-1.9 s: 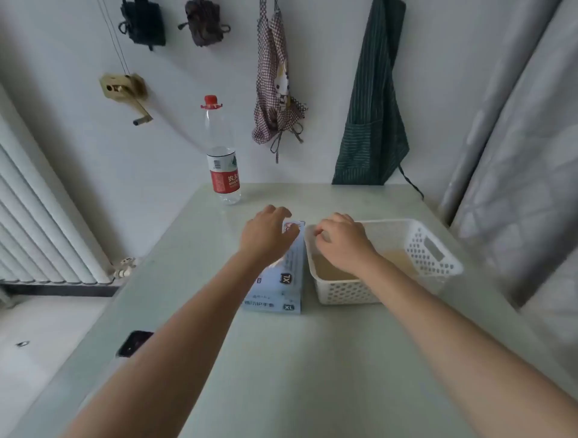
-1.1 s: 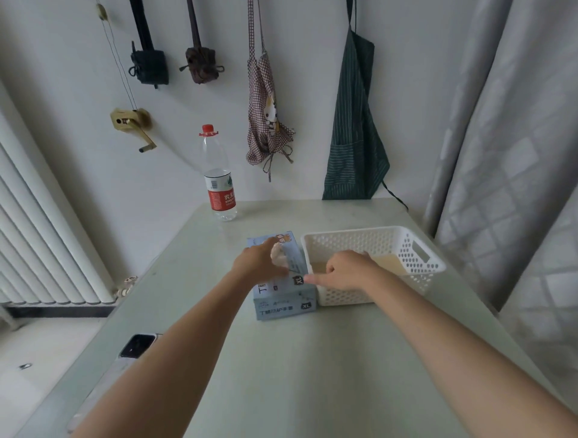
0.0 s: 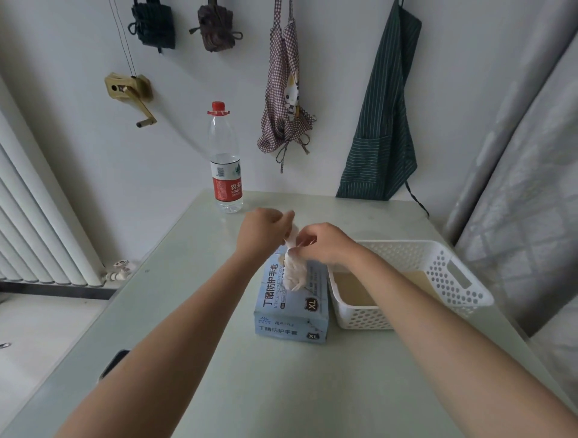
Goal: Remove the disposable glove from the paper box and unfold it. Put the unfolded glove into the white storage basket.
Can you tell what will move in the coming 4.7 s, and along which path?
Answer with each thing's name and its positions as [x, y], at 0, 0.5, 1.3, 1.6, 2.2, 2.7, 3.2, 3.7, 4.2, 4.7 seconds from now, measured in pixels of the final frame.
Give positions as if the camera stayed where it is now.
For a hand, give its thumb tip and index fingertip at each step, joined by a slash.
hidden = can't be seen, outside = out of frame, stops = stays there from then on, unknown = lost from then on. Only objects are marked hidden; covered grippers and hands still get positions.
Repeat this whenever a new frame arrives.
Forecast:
white disposable glove: [294, 260] [294, 259] [301, 231] [302, 217] [300, 231] [321, 236] [329, 234] [332, 225] [330, 253] [359, 288]
left hand: [289, 213]/[287, 232] [270, 234]/[285, 225] [298, 211]/[295, 208] [291, 181]/[287, 198] [271, 224]/[279, 227] [331, 223]/[326, 230] [279, 238]/[289, 229] [318, 226]/[319, 227] [331, 228]/[330, 224] [376, 278]/[376, 273]
right hand: [289, 250]/[295, 245] [298, 247]/[298, 250] [317, 193]/[313, 198] [297, 214]/[308, 210] [334, 223]/[336, 221] [326, 202]/[330, 204] [345, 190]/[346, 194] [343, 169]/[343, 176] [387, 232]/[392, 235] [411, 261]/[420, 267]

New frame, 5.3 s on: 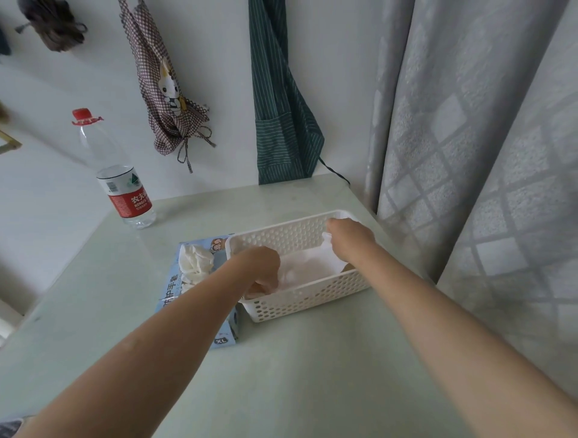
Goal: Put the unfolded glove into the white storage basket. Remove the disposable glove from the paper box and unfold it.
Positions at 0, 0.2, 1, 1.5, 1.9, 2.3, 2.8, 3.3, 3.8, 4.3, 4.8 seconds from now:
white disposable glove: hidden hidden hidden hidden [198, 278] [193, 267] [195, 264] [197, 256] [189, 230] [193, 234] [230, 239]
left hand: [265, 283]/[262, 283] [287, 274]/[272, 272] [288, 267]/[290, 266] [264, 277]/[260, 267] [198, 244]/[191, 235] [175, 244]/[178, 247] [182, 238]/[178, 228] [163, 225]/[166, 225] [167, 203]/[170, 200] [159, 213]/[164, 220] [184, 212]/[195, 211]
right hand: [339, 232]/[335, 229] [334, 230]/[334, 228] [339, 233]/[335, 230] [342, 235]/[334, 218] [226, 253]/[242, 261] [226, 261]/[227, 270] [192, 232]/[194, 237] [172, 230]/[192, 226] [182, 179]/[186, 193] [188, 218]/[202, 219] [186, 191]/[188, 213]

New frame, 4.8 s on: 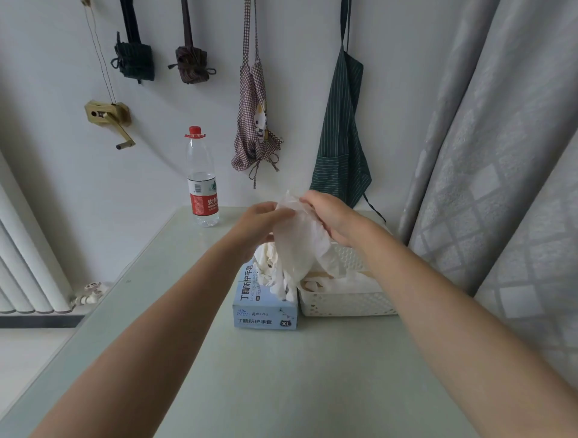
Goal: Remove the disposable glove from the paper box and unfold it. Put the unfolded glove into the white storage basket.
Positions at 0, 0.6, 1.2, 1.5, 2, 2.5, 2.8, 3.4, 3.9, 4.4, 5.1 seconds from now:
white disposable glove: [302, 244] [293, 252] [299, 248] [331, 270] [352, 280] [335, 282] stops
white disposable glove: hidden hidden hidden hidden hidden hidden [271, 267] [269, 259] [268, 252] [273, 233] [305, 237]
left hand: [294, 213]/[296, 215] [298, 230]/[296, 237] [284, 227]/[284, 232] [320, 247]/[321, 247] [348, 266]/[347, 265] [333, 262]/[327, 262] [282, 234]/[284, 236] [263, 245]/[263, 236] [254, 226]/[257, 228] [268, 192]/[268, 196] [296, 200]/[305, 214]
right hand: [298, 199]/[297, 214] [311, 203]/[314, 210] [338, 226]/[330, 223] [366, 245]/[363, 252] [380, 260]/[382, 255] [387, 259]/[383, 245] [320, 243]/[317, 245] [283, 237]/[282, 241] [286, 238]/[284, 238] [269, 233]/[281, 217] [295, 186]/[306, 200]

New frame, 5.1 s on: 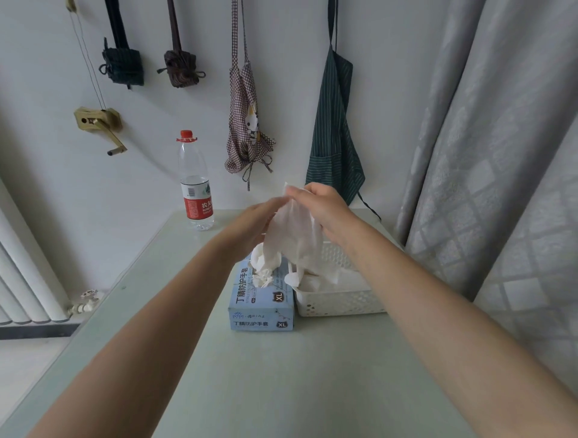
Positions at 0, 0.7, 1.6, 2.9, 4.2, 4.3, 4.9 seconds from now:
white disposable glove: [297, 238] [297, 229] [326, 273] [332, 282] stops
white disposable glove: hidden hidden hidden [269, 256] [261, 244] [259, 235] [260, 220]
left hand: [287, 201]/[297, 215] [281, 223]/[278, 224] [318, 244]/[315, 249] [319, 271]/[310, 268] [257, 219]/[257, 222] [247, 208]/[248, 210] [233, 193]/[241, 195]
right hand: [286, 187]/[298, 200] [312, 176]/[334, 189] [362, 246]/[369, 253] [387, 258]/[380, 244] [270, 208]/[271, 221] [277, 210]/[273, 219] [286, 223]/[293, 227]

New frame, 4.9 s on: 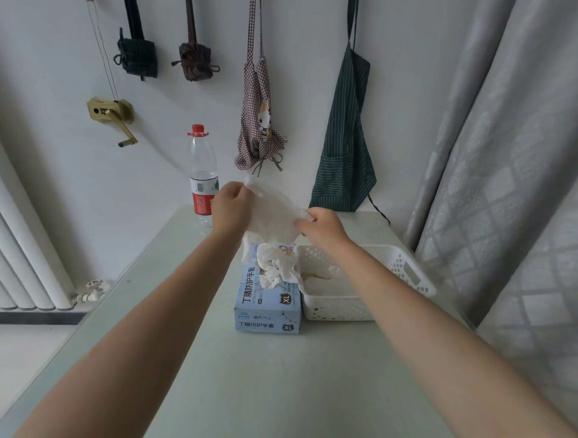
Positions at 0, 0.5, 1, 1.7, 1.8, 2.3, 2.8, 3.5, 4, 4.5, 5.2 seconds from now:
white disposable glove: [271, 219] [313, 227] [334, 239] [356, 280] [359, 281] [362, 281] [372, 283] [341, 283] stops
white disposable glove: hidden hidden hidden [265, 263] [265, 263] [265, 263] [265, 263] [265, 263] [272, 272] [275, 261] [314, 258]
left hand: [245, 190]/[253, 193] [295, 189]/[296, 194] [319, 231]/[317, 237] [348, 264]/[348, 265] [354, 279]/[346, 276] [326, 275]/[325, 273] [346, 291]/[349, 286] [322, 249]/[314, 251] [262, 259]/[260, 259] [268, 247]/[272, 222] [311, 221]/[308, 222]
right hand: [298, 223]/[304, 228] [322, 173]/[328, 184] [355, 182]/[370, 186] [380, 264]/[385, 268] [382, 263]/[384, 266] [404, 265]/[393, 255] [404, 264]/[394, 258] [387, 259]/[381, 245] [274, 265]/[284, 256] [296, 232]/[290, 231] [325, 211]/[339, 208]

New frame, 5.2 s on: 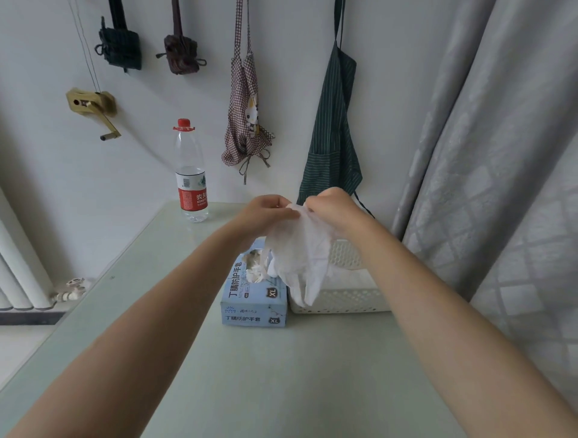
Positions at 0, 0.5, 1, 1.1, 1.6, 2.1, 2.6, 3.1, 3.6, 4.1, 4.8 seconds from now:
white disposable glove: [299, 251] [292, 237] [322, 261] [330, 266] [353, 272] [336, 272] [336, 272] [336, 272] [336, 272] [336, 272] hidden
white disposable glove: hidden hidden hidden hidden [257, 264] [257, 266] [258, 268] [264, 247] [264, 248] [268, 259] [306, 267]
left hand: [297, 216]/[294, 216] [275, 227]/[275, 231] [299, 241]/[302, 238] [297, 240]/[305, 235] [325, 285]/[314, 279] [296, 243]/[294, 247] [250, 255]/[254, 257] [258, 237]/[256, 238] [259, 218]/[259, 219] [264, 262]/[256, 241] [313, 243]/[309, 243]
right hand: [311, 206]/[324, 202] [332, 196]/[338, 199] [358, 240]/[360, 244] [365, 245]/[368, 247] [380, 256]/[379, 250] [350, 239]/[346, 239] [261, 262]/[259, 260] [275, 200]/[274, 204] [273, 230]/[276, 231] [289, 222]/[285, 231] [320, 227]/[322, 235]

